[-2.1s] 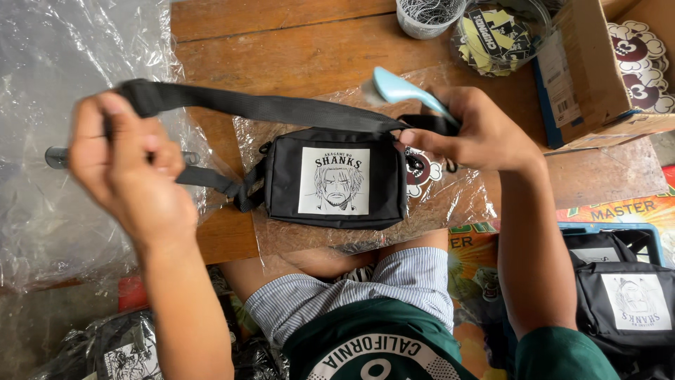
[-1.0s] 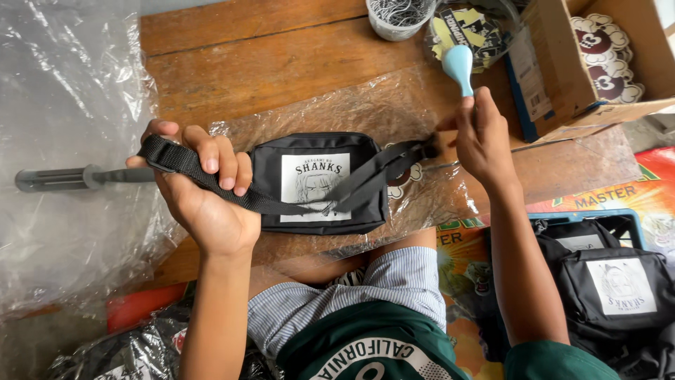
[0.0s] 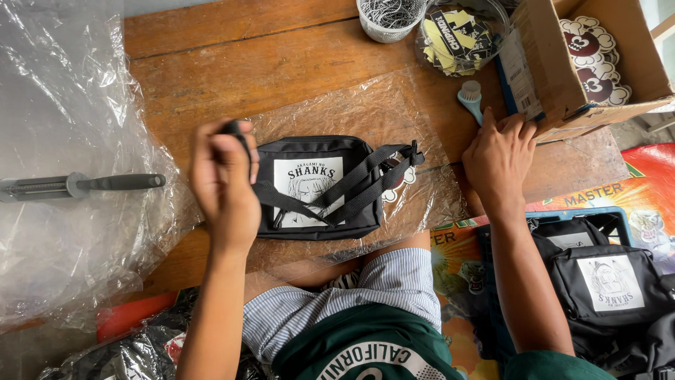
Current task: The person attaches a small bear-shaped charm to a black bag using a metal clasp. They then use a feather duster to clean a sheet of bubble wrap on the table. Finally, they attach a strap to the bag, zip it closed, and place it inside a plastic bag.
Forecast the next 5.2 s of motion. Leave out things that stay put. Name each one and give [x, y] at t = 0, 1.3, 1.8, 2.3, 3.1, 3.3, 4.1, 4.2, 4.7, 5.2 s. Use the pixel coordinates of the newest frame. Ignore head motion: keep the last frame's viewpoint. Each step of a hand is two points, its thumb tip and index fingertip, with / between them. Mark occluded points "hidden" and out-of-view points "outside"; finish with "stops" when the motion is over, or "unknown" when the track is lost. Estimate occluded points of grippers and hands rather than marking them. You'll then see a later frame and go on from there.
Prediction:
black shoulder strap: [280, 201] [284, 131] [265, 139] [268, 145] [342, 204] [320, 210] [292, 213] [292, 219] [391, 140] [369, 180]
left hand: [215, 140]/[235, 128] [60, 126]/[99, 160] [16, 145]/[47, 189] unknown
right hand: [480, 135]/[489, 114] [467, 119]/[472, 121] [474, 143]/[463, 118] [476, 133]/[474, 102] [421, 158]/[421, 152] [409, 162]/[411, 155] [405, 147]/[380, 161] [405, 150]/[378, 159] [583, 117]/[592, 105] [483, 156]/[466, 155]

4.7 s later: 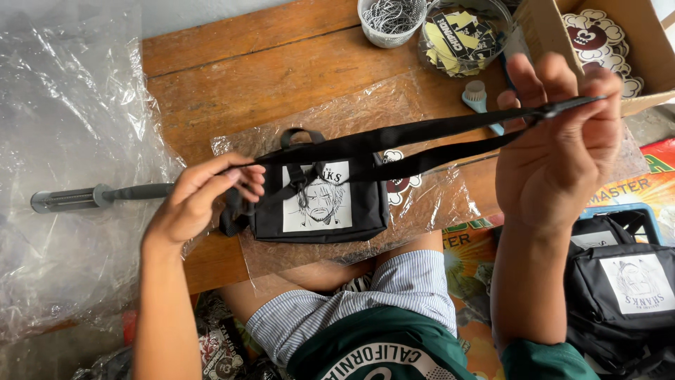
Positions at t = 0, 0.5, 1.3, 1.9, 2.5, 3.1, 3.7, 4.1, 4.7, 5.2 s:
black Shanks-print bag: [319, 194] [319, 194] [315, 188] [308, 191] [305, 187] [300, 185] [304, 190] [297, 195] stops
black shoulder strap: [385, 138] [362, 177] [307, 173] [289, 183] [277, 185] [282, 188] [278, 188] [245, 197] [297, 209] [330, 228]
left hand: [238, 177]/[259, 177] [251, 173]/[243, 141] [392, 162]/[391, 160] [385, 164]/[389, 160] [382, 163]/[382, 164] [377, 161]/[377, 166] [384, 164]/[383, 166] [360, 227]/[365, 205] [258, 266]/[251, 263] [208, 214]/[207, 200]
right hand: [577, 107]/[587, 94] [479, 151]/[464, 151] [421, 174]/[418, 163] [401, 170]/[388, 187] [399, 168]/[383, 191] [400, 168]/[398, 194] [405, 173]/[417, 181] [382, 172]/[389, 149] [273, 257]/[255, 248] [399, 195]/[398, 197]

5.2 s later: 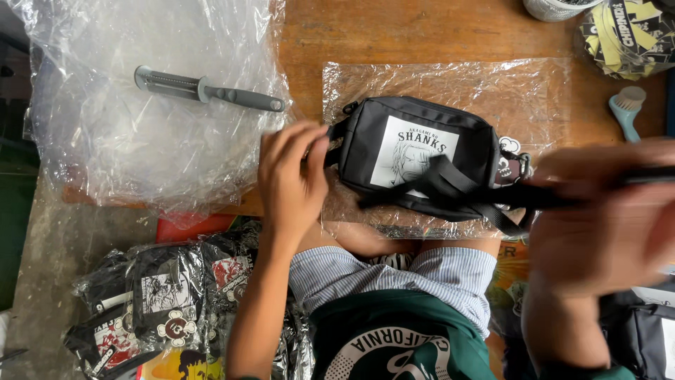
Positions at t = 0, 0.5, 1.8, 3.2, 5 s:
black Shanks-print bag: [418, 154] [411, 160] [413, 163] [412, 159] [428, 120]
black shoulder strap: [496, 194] [473, 191] [438, 181] [433, 165] [562, 110]
left hand: [322, 142]/[323, 127] [340, 109]/[343, 104] [369, 93]/[361, 77] [356, 96]/[356, 91] [335, 96]/[359, 74]
right hand: [598, 183]/[574, 185] [435, 86]/[431, 85] [384, 92]/[383, 88] [385, 91]/[387, 86] outside/[668, 141]

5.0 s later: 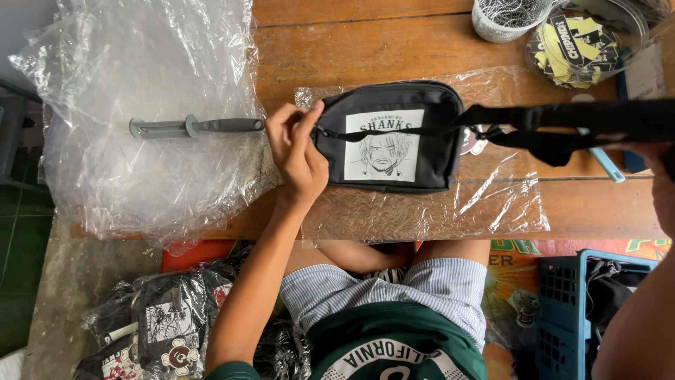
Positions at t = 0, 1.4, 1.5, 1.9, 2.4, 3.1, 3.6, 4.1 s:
black Shanks-print bag: [386, 139] [406, 186] [393, 177] [403, 174] [417, 171] [422, 174] [462, 166] [434, 176]
black shoulder strap: [527, 118] [369, 239] [369, 239] [517, 233] [373, 220] [421, 204] [390, 217] [420, 194]
bear-shaped charm tag: [474, 140] [461, 132] [461, 132] hidden hidden hidden hidden hidden
left hand: [302, 125]/[318, 105] [367, 143]/[378, 137] [344, 120]/[359, 109] [367, 135]/[383, 127] [379, 134]/[400, 128] [387, 125]/[406, 121] [424, 157]/[442, 157] [404, 133]/[420, 132]
right hand: [647, 146]/[631, 139] [413, 222]/[399, 214] [420, 234]/[413, 225] [545, 190]/[496, 189] [382, 211]/[378, 186] [431, 237]/[422, 186] [399, 185]/[399, 184] [508, 172]/[558, 132]

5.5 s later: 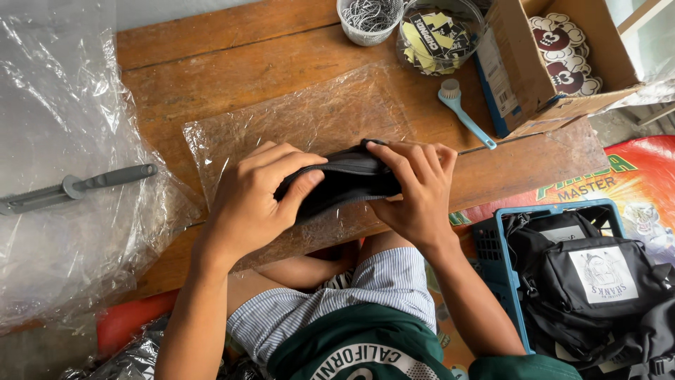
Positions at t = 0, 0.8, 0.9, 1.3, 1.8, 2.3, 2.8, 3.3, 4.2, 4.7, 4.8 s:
black Shanks-print bag: [343, 179] [351, 165] [371, 132] [559, 82] [540, 117] [493, 145] [419, 170] [398, 206] [370, 205] [373, 189] [371, 187]
clear plastic packaging bag: [311, 158] [311, 158] [311, 158] [320, 163] [309, 147] [299, 129] [279, 110] [281, 112] [270, 111] [266, 120] [265, 119]
left hand: [322, 170]/[328, 164] [352, 143]/[342, 106] [324, 153]/[293, 113] [311, 194]/[303, 157] [345, 189]/[327, 146] [344, 204]/[337, 163] [308, 188]/[305, 169] [308, 176]/[299, 180] [319, 186]/[311, 175] [283, 216]/[301, 182] [286, 218]/[292, 184]
right hand: [366, 180]/[371, 144] [383, 164]/[386, 150] [416, 144]/[417, 148] [628, 128]/[614, 138] [581, 166]/[587, 163] [531, 189]/[534, 182] [459, 199]/[454, 182] [440, 230]/[436, 214] [395, 243]/[403, 222] [382, 244]/[395, 212] [378, 244]/[393, 211]

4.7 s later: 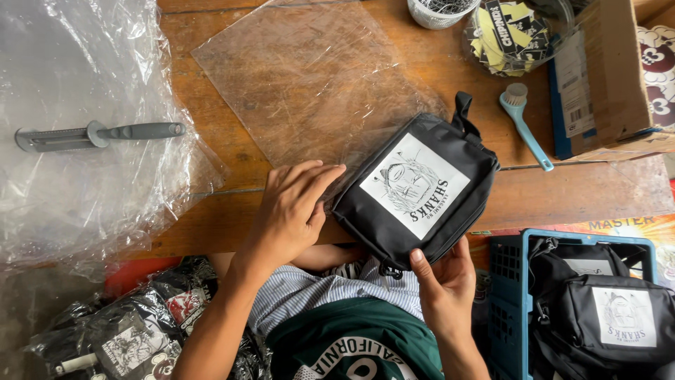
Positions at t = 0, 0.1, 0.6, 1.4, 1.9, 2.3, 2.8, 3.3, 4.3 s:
black Shanks-print bag: [417, 190] [414, 188] [411, 182] [398, 166] [397, 164] [397, 162] [398, 162] [398, 161] [384, 166]
clear plastic packaging bag: [314, 95] [313, 93] [311, 99] [295, 101] [292, 105] [291, 104] [292, 99] [295, 97] [306, 85]
bear-shaped charm tag: hidden hidden hidden hidden [349, 256] [343, 263] [356, 270] [367, 233] [355, 222]
left hand: [315, 202]/[341, 170] [317, 204]/[331, 171] [321, 204]/[323, 198] [337, 226]/[363, 219] [344, 225]/[366, 220] [358, 229]/[366, 218] [346, 221]/[358, 215] [332, 219]/[356, 208] [354, 243]/[360, 206]
right hand: [416, 252]/[434, 219] [412, 251]/[433, 217] [409, 246]/[425, 209] [396, 250]/[398, 256] [358, 265]/[384, 252] [355, 262]/[379, 251] [376, 294]/[372, 274] [380, 223]/[392, 229] [448, 116]/[448, 112]

